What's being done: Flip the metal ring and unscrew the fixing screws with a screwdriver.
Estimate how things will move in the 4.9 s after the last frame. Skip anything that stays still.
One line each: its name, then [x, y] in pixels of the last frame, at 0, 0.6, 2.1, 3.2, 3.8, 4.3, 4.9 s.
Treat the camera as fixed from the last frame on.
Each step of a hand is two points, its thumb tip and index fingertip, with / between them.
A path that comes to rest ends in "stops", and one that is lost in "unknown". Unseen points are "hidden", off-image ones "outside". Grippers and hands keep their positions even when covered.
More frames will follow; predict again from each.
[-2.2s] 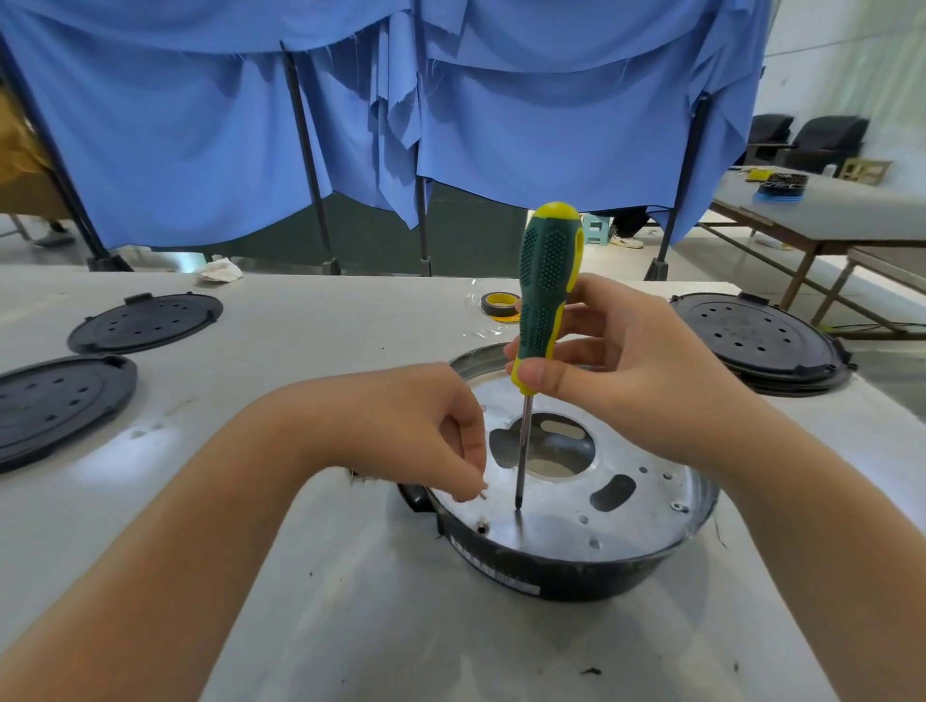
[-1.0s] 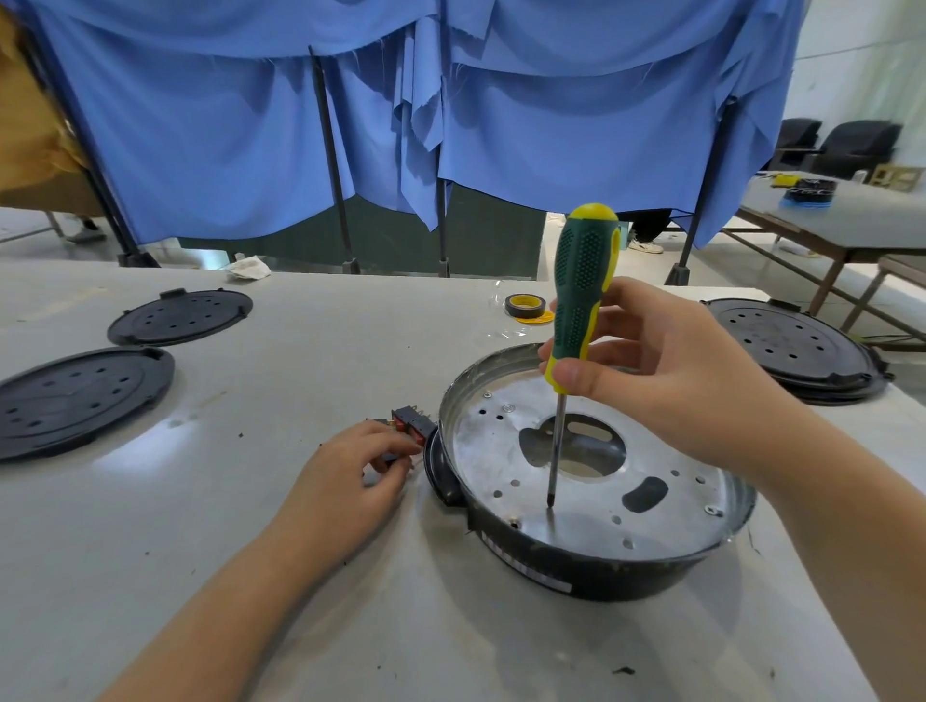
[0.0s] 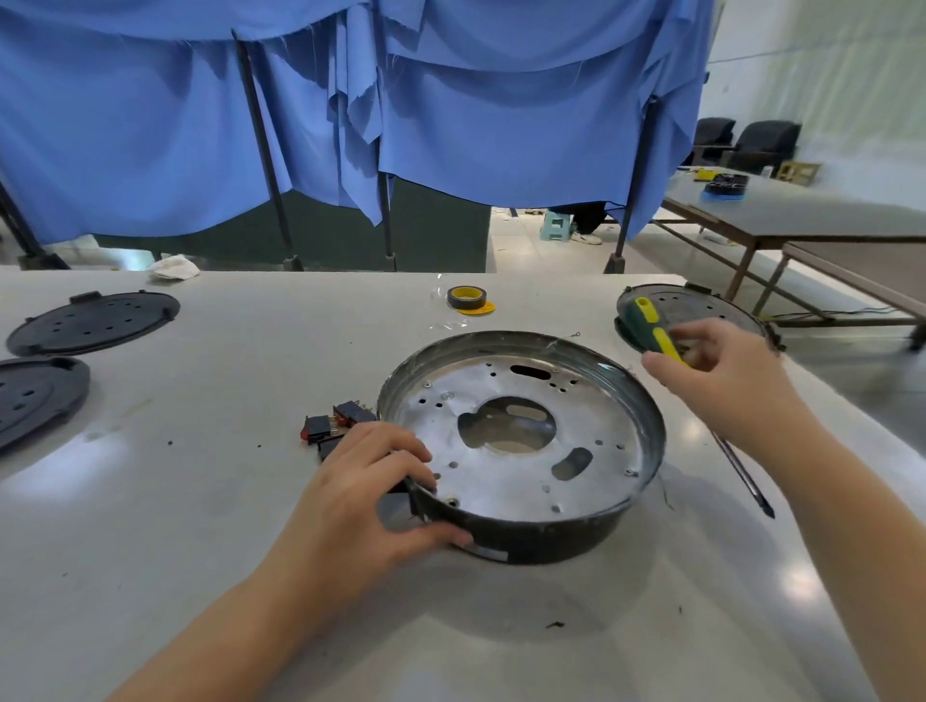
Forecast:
green and yellow screwdriver: [677, 369] [688, 442] [586, 474] [602, 453] [599, 457] [570, 492] [537, 531]
round black-sided metal ring with perforated plate: [521, 443] [523, 438] [524, 416] [527, 409] [524, 409] [516, 420] [537, 435]
slim grey metal spacer rod: hidden hidden hidden [396, 459] [400, 455] [376, 460] [377, 459]
left hand: [473, 529]/[433, 491] [477, 511]/[439, 469] [484, 483]/[451, 442] [378, 462]/[378, 471] [389, 453]/[386, 461] [360, 436]/[363, 440] [414, 449]/[412, 394]
right hand: [639, 352]/[656, 333] [653, 430]/[681, 403] [566, 492]/[566, 485] [581, 474]/[569, 455] [577, 483]/[567, 466] [566, 495]/[552, 503] [532, 545]/[502, 533]

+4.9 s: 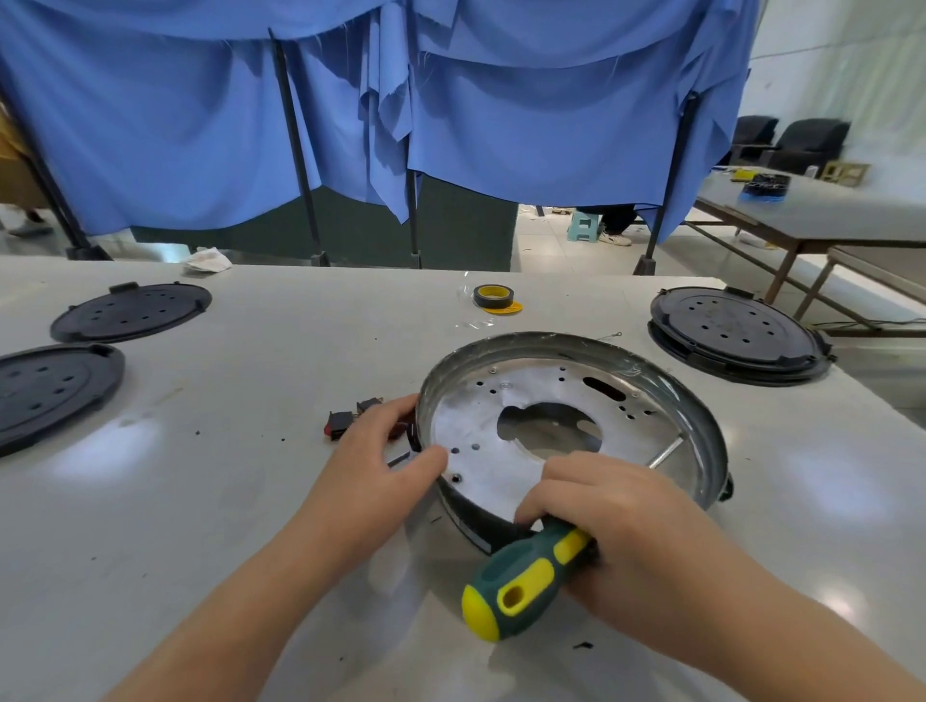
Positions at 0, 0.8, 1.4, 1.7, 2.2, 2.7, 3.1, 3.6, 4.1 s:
green and yellow screwdriver: [567, 544] [599, 501] [645, 334] [621, 337] [618, 339] [593, 326] [600, 332] [573, 333] [592, 334]
round black-sided metal ring with perforated plate: [567, 441] [537, 435] [533, 442] stops
left hand: [439, 450]/[437, 393] [454, 471]/[490, 416] [431, 465]/[482, 438] [427, 461]/[482, 440] [434, 456]/[483, 444] [433, 455]/[487, 446] [437, 457]/[492, 447] [562, 434]/[588, 435] [576, 445]/[597, 443]
right hand: [562, 559]/[529, 544] [550, 516]/[541, 500] [634, 299]/[611, 322] [613, 301]/[591, 328] [553, 332]/[569, 334] [521, 344]/[567, 368] [531, 345]/[571, 370] [535, 342]/[542, 341] [583, 364]/[553, 314]

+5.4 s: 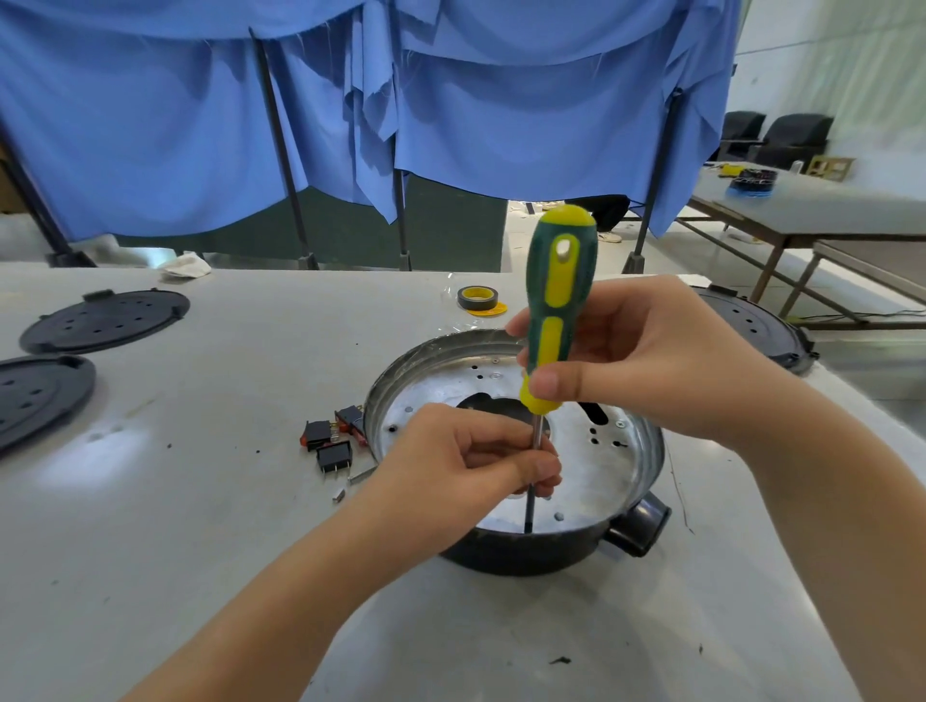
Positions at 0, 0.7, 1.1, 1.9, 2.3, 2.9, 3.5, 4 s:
green and yellow screwdriver: [548, 343] [550, 343] [556, 344] [544, 343] [571, 342] [554, 341] [536, 338] [549, 341]
left hand: [547, 465]/[563, 461] [551, 474]/[563, 464] [567, 471]/[567, 459] [566, 483]/[545, 466] [566, 485]/[550, 466] [557, 475]/[570, 465] [568, 485]/[542, 474] [561, 481]/[560, 467]
right hand: [537, 388]/[511, 333] [532, 394]/[496, 319] [558, 393]/[510, 334] [531, 400]/[502, 348] [535, 410]/[504, 340] [544, 384]/[501, 318] [528, 407]/[498, 352] [547, 394]/[508, 345]

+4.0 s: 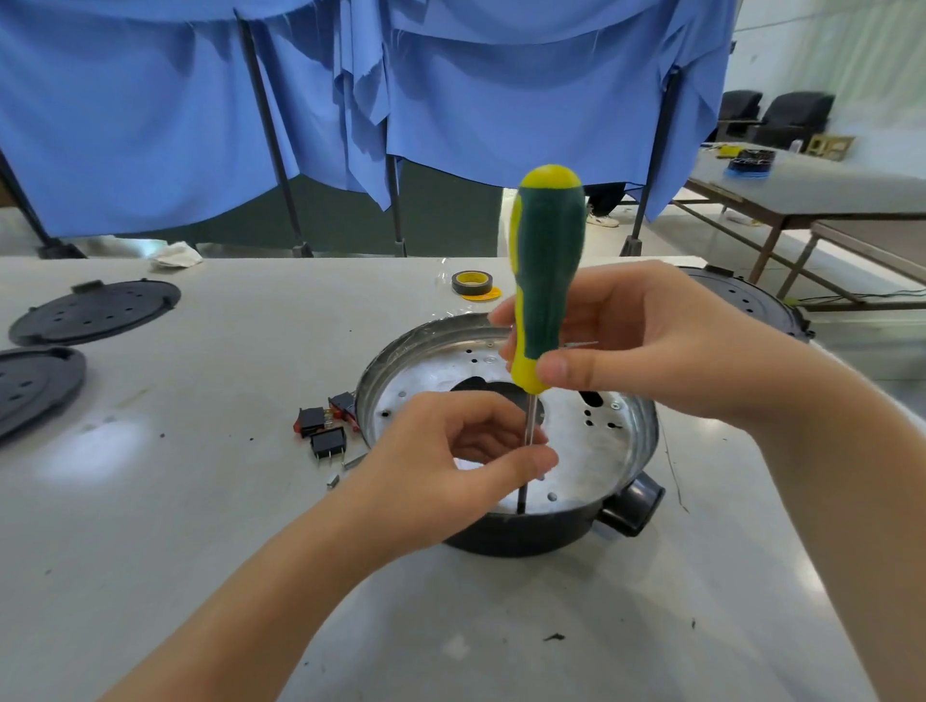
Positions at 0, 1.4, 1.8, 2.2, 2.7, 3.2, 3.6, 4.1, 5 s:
green and yellow screwdriver: [538, 318] [534, 313] [541, 313] [553, 314] [560, 306] [586, 293] [581, 297] stops
left hand: [554, 461]/[552, 447] [552, 463]/[545, 453] [544, 456]/[549, 445] [542, 454]/[549, 454] [520, 427]/[552, 425] [531, 441]/[555, 438] [526, 503]/[547, 513] [537, 501]/[530, 504] [530, 494]/[499, 485]
right hand: [536, 373]/[498, 324] [522, 369]/[487, 294] [525, 373]/[492, 278] [550, 362]/[498, 261] [541, 346]/[506, 241] [580, 333]/[537, 240] [573, 340]/[530, 254] [558, 340]/[525, 262] [559, 337]/[525, 260]

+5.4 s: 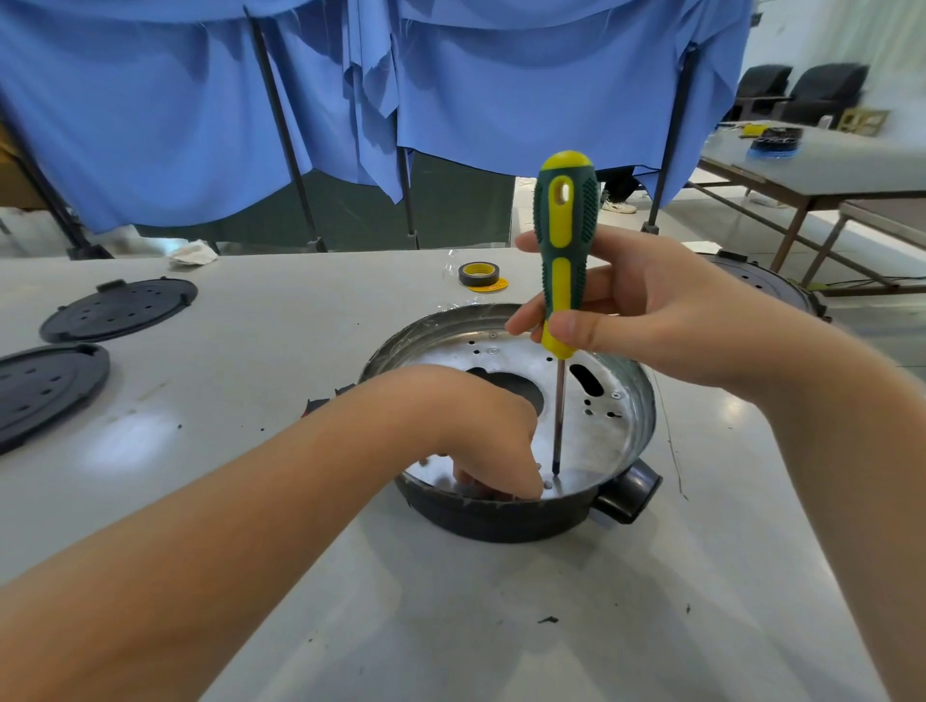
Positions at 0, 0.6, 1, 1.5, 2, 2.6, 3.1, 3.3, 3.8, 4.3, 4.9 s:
green and yellow screwdriver: [563, 290] [562, 289] [548, 296] [551, 291] [553, 277] [544, 467] [575, 379] [581, 375] [498, 454] [573, 471] [526, 488]
round black-sided metal ring with perforated plate: [508, 421] [508, 421] [508, 421] [508, 421] [508, 421] [502, 422] [486, 394] [487, 392] [547, 420] [519, 433] [506, 435]
long silver screw: hidden [497, 424] [408, 446] [338, 464] stops
left hand: [538, 475]/[500, 468] [496, 396]/[468, 429] [367, 371]/[386, 374] [342, 436]/[339, 444] [345, 395]/[359, 392] [366, 404]/[400, 403] [339, 396]/[345, 387] [374, 395]/[373, 402] [445, 433]/[437, 390] [385, 423]/[414, 377] [390, 451]/[414, 380]
right hand: [545, 327]/[513, 254] [552, 329]/[513, 260] [534, 334]/[499, 269] [545, 331]/[504, 262] [519, 311]/[496, 275] [517, 525]/[541, 497] [505, 436]/[518, 415] [509, 428]/[529, 410] [453, 488]/[502, 478] [536, 557]/[539, 515] [499, 522]/[533, 511]

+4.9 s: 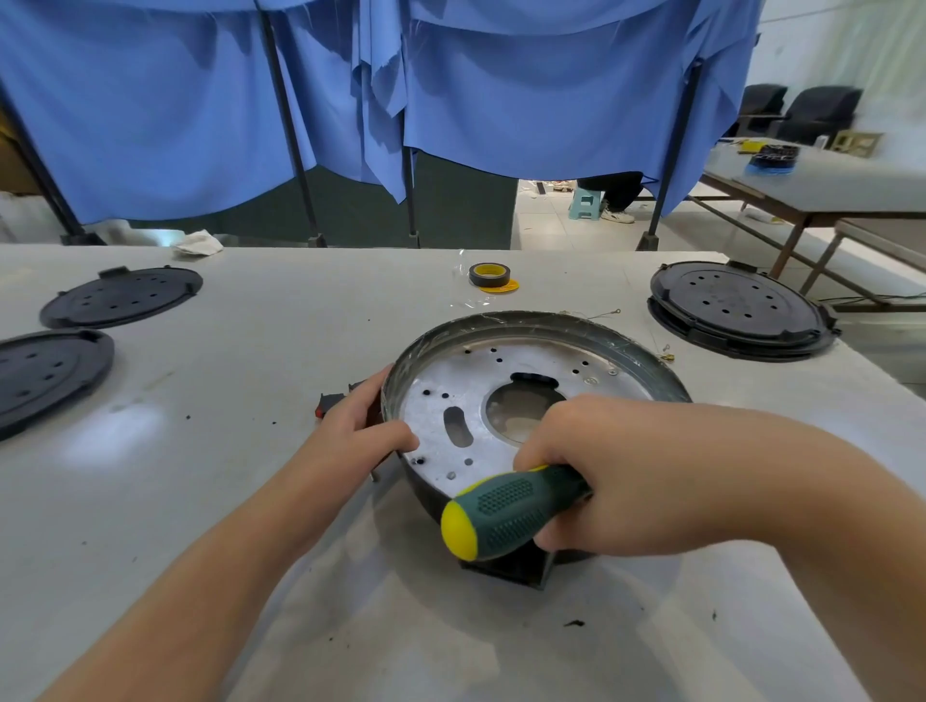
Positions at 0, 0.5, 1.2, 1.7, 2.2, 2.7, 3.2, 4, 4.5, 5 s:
green and yellow screwdriver: [561, 488] [599, 437] [558, 453] [553, 317] [605, 288] [587, 295] [578, 300] [570, 305] [562, 305] [571, 310]
round black-sided metal ring with perforated plate: [535, 434] [537, 420] [554, 415] [541, 420] [527, 416] stops
left hand: [413, 448]/[436, 377] [421, 410]/[441, 361] [442, 410]/[464, 381] [428, 418]/[385, 340] [541, 523]/[499, 504] [544, 518]/[495, 494] [481, 438]/[439, 496] [484, 446]/[439, 498] [490, 448]/[437, 495] [550, 429]/[581, 409]
right hand: [532, 522]/[569, 511] [556, 471]/[596, 465] [539, 468]/[573, 469] [516, 341]/[502, 327] [600, 269]/[571, 267] [568, 280]/[550, 282] [564, 280]/[545, 287] [516, 350]/[556, 285] [563, 330]/[519, 270] [536, 350]/[526, 293]

